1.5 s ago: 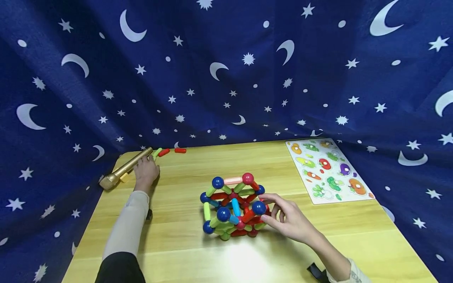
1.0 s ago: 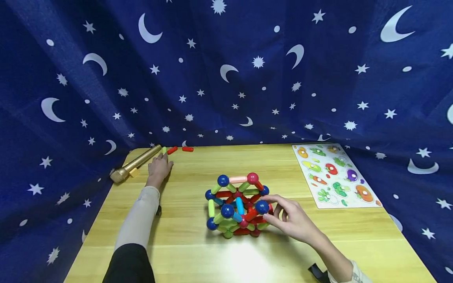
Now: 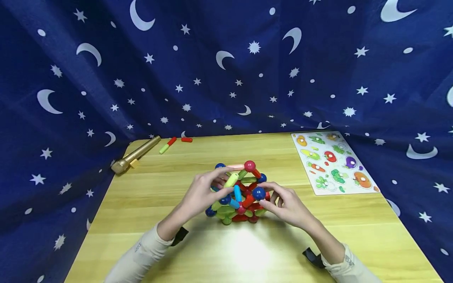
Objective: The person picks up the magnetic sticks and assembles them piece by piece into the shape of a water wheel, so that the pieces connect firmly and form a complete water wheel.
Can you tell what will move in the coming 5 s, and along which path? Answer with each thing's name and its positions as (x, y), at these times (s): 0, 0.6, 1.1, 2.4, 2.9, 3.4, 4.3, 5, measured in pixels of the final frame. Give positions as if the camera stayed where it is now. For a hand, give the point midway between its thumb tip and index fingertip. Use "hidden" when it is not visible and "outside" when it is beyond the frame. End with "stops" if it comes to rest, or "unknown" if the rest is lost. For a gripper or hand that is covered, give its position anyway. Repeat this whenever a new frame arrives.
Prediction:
light green magnetic stick: (231, 180) (242, 195) (239, 195) (232, 195) stops
light green magnetic stick: (163, 149) (163, 149) (163, 149) hidden (181, 151) (270, 183) (262, 198) (259, 203)
left hand: (234, 181) (249, 197) (243, 193) (180, 159) (187, 151) (274, 186) (269, 201) (264, 203)
right hand: (264, 198) (264, 197) (265, 199) (266, 209) (267, 207) (268, 208) (268, 205) (263, 206)

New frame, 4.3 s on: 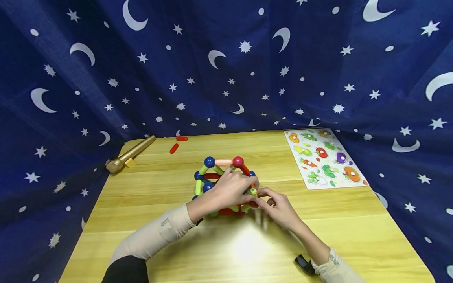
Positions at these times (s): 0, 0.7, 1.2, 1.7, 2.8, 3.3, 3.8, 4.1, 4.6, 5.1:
red magnetic stick: (173, 149) (173, 149) (173, 149) hidden (168, 168) (204, 173) (206, 178) stops
red magnetic stick: (182, 138) (182, 138) (182, 138) (182, 138) (182, 138) (182, 138) (182, 138) (182, 138) (182, 138) (178, 154)
left hand: (261, 196) (256, 197) (255, 201) (184, 141) (175, 169) (210, 169) (211, 175) (202, 159) (187, 143) (185, 154)

